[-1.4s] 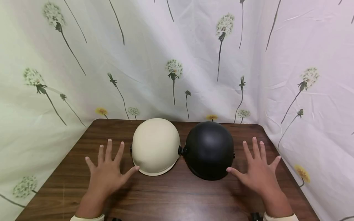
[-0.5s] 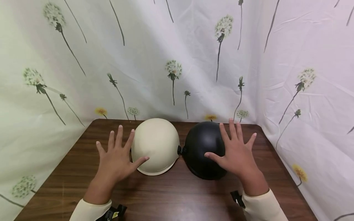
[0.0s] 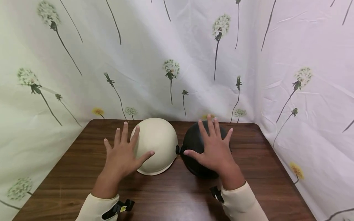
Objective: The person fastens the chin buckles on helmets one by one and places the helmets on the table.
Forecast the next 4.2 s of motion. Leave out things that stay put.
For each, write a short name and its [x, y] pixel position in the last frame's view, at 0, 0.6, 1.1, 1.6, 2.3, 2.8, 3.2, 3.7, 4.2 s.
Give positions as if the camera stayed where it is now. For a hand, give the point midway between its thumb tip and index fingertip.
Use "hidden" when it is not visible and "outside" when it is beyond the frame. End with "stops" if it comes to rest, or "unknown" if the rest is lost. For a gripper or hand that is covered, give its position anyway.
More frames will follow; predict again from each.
left hand: [138, 138] [143, 133] [144, 134] [144, 136] stops
right hand: [185, 135] [165, 136] [158, 140] [155, 143] [155, 144] [154, 146] [153, 147] stops

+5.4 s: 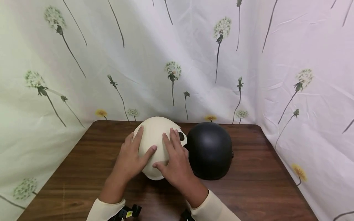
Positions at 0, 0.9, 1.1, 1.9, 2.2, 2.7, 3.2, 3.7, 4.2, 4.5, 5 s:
cream helmet: [157, 147] [155, 147] [152, 146] [148, 147] [148, 147] [148, 148] [148, 150] [150, 150] stops
left hand: [141, 137] [137, 135] [134, 134] [132, 136] [125, 137] [122, 139] [116, 146] [120, 152] [119, 142] [126, 140] [134, 139]
right hand: [151, 149] [145, 149] [145, 151] [145, 160] [152, 157] [159, 154] [166, 152] [169, 151] unknown

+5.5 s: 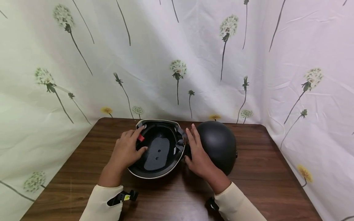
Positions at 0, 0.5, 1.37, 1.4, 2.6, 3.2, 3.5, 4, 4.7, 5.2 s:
left hand: [138, 137] [136, 136] [134, 135] [134, 135] [134, 135] [133, 134] [134, 135] [134, 134] [130, 131] [130, 130]
right hand: [179, 143] [179, 142] [181, 146] [181, 147] [186, 141] [189, 134] [191, 133] [195, 137] [215, 146] [221, 140]

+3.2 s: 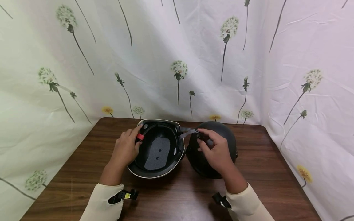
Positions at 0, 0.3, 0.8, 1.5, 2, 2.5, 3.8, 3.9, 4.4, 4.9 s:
right hand: [190, 134] [192, 133] [195, 137] [215, 145] [222, 140] [220, 134] [194, 139] [192, 138] [180, 131] [163, 132]

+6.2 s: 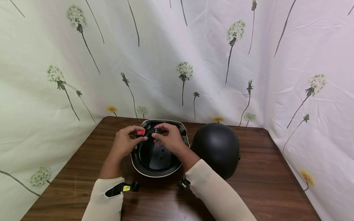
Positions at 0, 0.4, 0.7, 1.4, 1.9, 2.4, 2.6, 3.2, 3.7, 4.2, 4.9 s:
right hand: [146, 132] [144, 133] [143, 134] [142, 137] [140, 139] [140, 140] [140, 139] [142, 139] [146, 138] [150, 139] [166, 139]

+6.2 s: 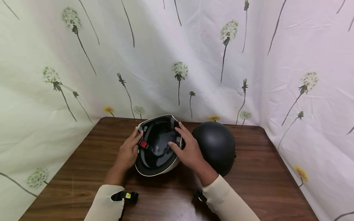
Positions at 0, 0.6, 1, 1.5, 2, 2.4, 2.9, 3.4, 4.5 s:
cream helmet: [158, 146] [161, 145] [163, 146] [164, 146] [167, 147] stops
left hand: [133, 137] [137, 140] [140, 141] [142, 142] [146, 146] [147, 146] [145, 144] [144, 137] [148, 140]

